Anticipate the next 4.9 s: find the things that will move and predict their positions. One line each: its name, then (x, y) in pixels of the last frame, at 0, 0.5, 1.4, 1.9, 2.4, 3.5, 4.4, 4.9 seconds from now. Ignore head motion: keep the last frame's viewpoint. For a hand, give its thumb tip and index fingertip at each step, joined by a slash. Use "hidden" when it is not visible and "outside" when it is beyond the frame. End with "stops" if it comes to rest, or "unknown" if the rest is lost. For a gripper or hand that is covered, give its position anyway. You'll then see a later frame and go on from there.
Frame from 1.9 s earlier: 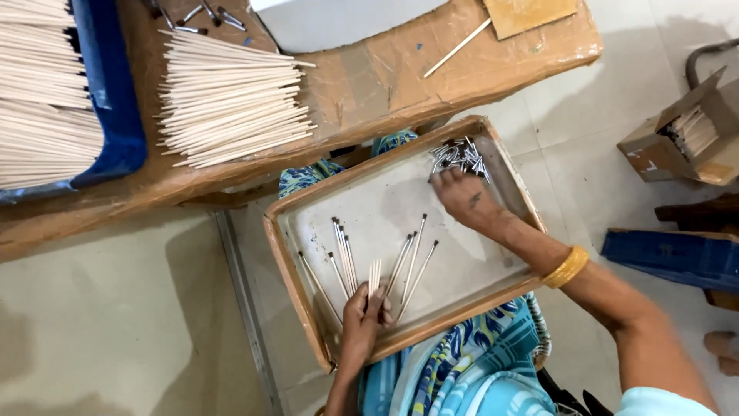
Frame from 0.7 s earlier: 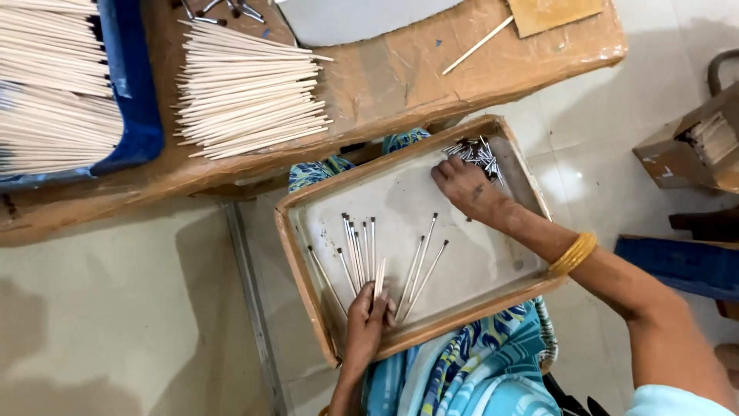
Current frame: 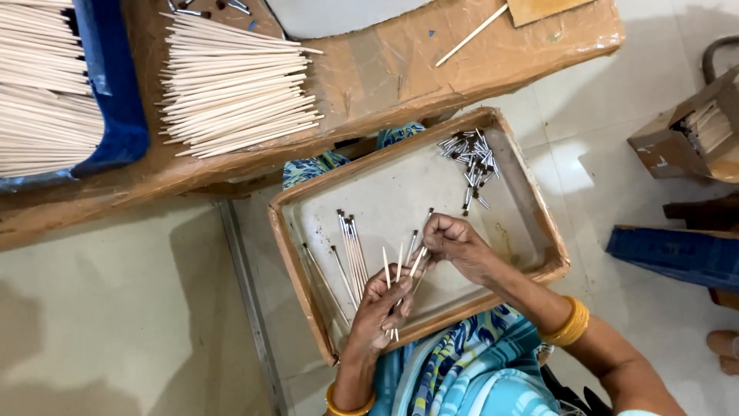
small bunch of wooden sticks: (394, 285) (394, 283) (376, 270) (402, 284) (402, 283) (400, 278) hidden hidden
metal brush tip: hidden hidden (441, 177) (434, 242) hidden hidden hidden hidden
left hand: (406, 279)/(415, 277) (410, 282)/(418, 280) (380, 278)/(382, 263) (408, 278)/(415, 269) (392, 296)/(398, 274) (396, 291)/(402, 291) (302, 215)/(237, 184) (305, 202)/(243, 170)
right hand: (429, 240)/(427, 246) (428, 242)/(427, 245) (449, 189)/(447, 184) (439, 231)/(438, 234) (422, 252)/(423, 243) (413, 260)/(413, 259) (235, 135)/(196, 64) (256, 135)/(239, 78)

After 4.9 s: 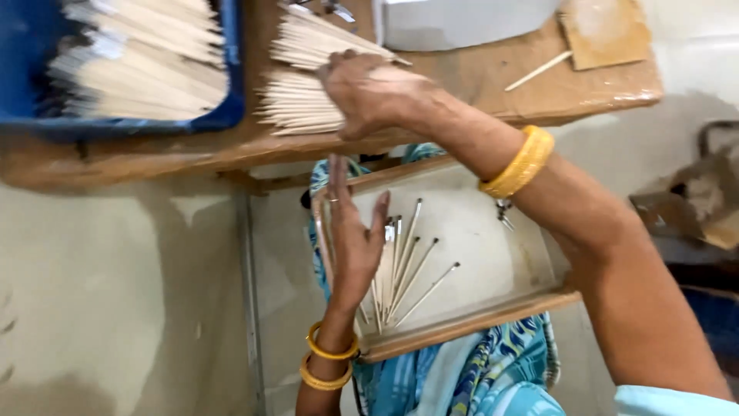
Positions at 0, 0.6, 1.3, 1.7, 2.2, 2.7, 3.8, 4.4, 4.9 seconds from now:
thick bundle of wooden sticks: (326, 79) (337, 78) (381, 44) (521, 66) (426, 119) (431, 111) (504, 115) (513, 113) (518, 107)
left hand: (387, 194)/(339, 157) (385, 190)/(348, 154) (388, 180)/(361, 146) (384, 157)/(362, 130) (505, 152)/(452, 84) (518, 109)/(510, 85) (351, 137)/(353, 109) (334, 148)/(343, 117) (514, 89)/(510, 76)
right hand: (347, 131)/(343, 81) (352, 102)/(349, 97) (399, 95)/(393, 64) (494, 91)/(498, 72) (428, 136)/(439, 91) (427, 159)/(438, 93) (492, 90)/(504, 98) (505, 92)/(509, 101) (518, 85)/(513, 60)

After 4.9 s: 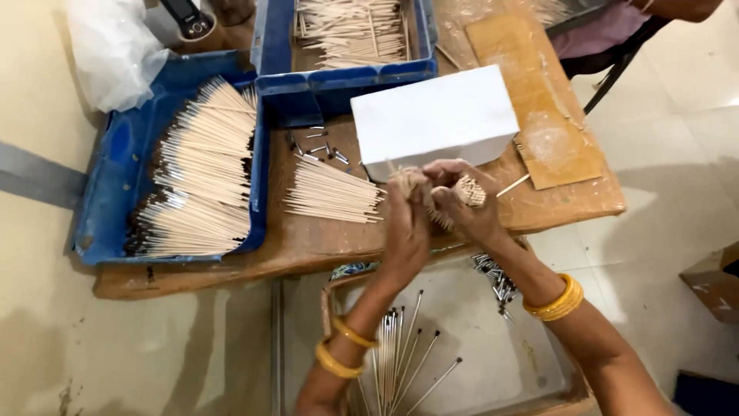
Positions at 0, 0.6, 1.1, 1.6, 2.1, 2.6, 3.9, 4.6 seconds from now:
white cardboard box: (434, 120) (434, 120) (434, 120) (434, 117) (413, 52) (252, 45) (342, 47) (401, 66)
thick bundle of wooden sticks: (460, 196) (469, 190) (467, 195) (464, 190) (467, 176) (437, 83) (447, 74) (568, 100)
left hand: (432, 193)/(432, 182) (474, 237)/(463, 186) (471, 226)/(468, 199) (388, 167)/(354, 91) (358, 128)/(331, 84) (238, 126)/(254, 100) (271, 114)/(273, 87) (349, 126)/(327, 85)
right hand: (434, 190)/(433, 170) (438, 184)/(448, 180) (438, 200)/(449, 195) (433, 180)/(449, 186) (454, 161)/(460, 171) (437, 59)/(444, 65) (450, 36)/(456, 53) (579, 60)/(588, 75)

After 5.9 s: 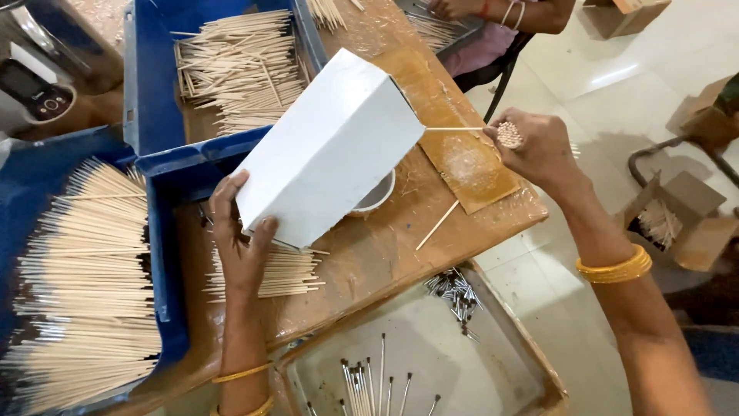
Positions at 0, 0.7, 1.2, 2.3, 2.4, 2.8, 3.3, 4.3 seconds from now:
white cardboard box: (330, 148) (350, 170) (349, 177) stops
thick bundle of wooden sticks: (525, 139) (508, 147) (513, 153) (543, 146) (535, 170) (555, 188) (600, 226) (416, 415)
single wooden stick: (454, 128) (454, 128) (454, 128) (454, 128) (454, 128) (449, 152) (445, 166) (383, 199)
left hand: (277, 218)/(244, 174) (327, 237)/(285, 184) (262, 226)/(259, 200) (486, 233)/(479, 210) (485, 233)/(479, 210) (462, 196)/(468, 179) (469, 201)/(467, 193) (414, 412)/(443, 405)
right hand: (486, 133)/(496, 128) (491, 114)/(506, 117) (495, 119)/(514, 124) (573, 98)/(568, 116) (527, 137)/(532, 150) (562, 148)/(560, 163) (650, 188)/(626, 212) outside

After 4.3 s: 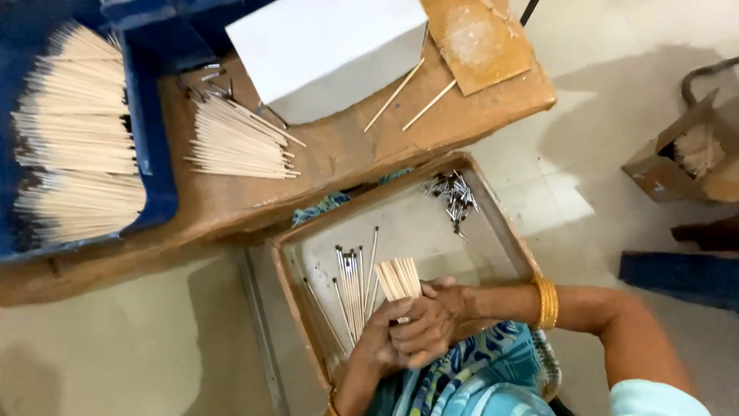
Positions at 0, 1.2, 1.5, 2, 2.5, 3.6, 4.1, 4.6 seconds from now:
thick bundle of wooden sticks: (402, 291) (369, 291) (369, 292) (393, 301) (356, 294) (355, 301) (366, 296) (361, 300)
metal brush tip: hidden (413, 239) (415, 245) (409, 261) hidden hidden hidden hidden
left hand: (400, 289)/(430, 287) (389, 287)/(392, 279) (389, 291)/(392, 284) (393, 305)/(385, 289) (374, 291)/(374, 281) (373, 302)/(374, 303) (385, 292)/(386, 282) (380, 291)/(379, 283)
right hand: (411, 345)/(405, 341) (420, 232)/(417, 232) (422, 234)/(420, 239) (412, 246)/(410, 252) (411, 202)/(412, 192) (433, 247)/(427, 240) (426, 247)/(421, 240) (426, 231)/(417, 224)

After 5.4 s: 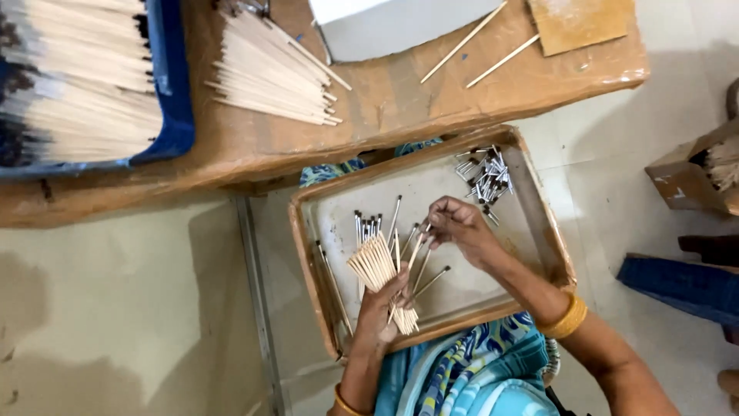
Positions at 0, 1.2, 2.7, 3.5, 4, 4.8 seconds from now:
thick bundle of wooden sticks: (381, 280) (384, 275) (385, 277) (405, 276) (377, 279) (388, 279)
metal brush tip: hidden hidden (459, 181) (433, 243) hidden hidden
right hand: (433, 216)/(430, 219) (464, 194)/(459, 183) (457, 184)/(463, 180) (437, 236)/(434, 244) (459, 184)/(451, 171) (456, 196)/(448, 182)

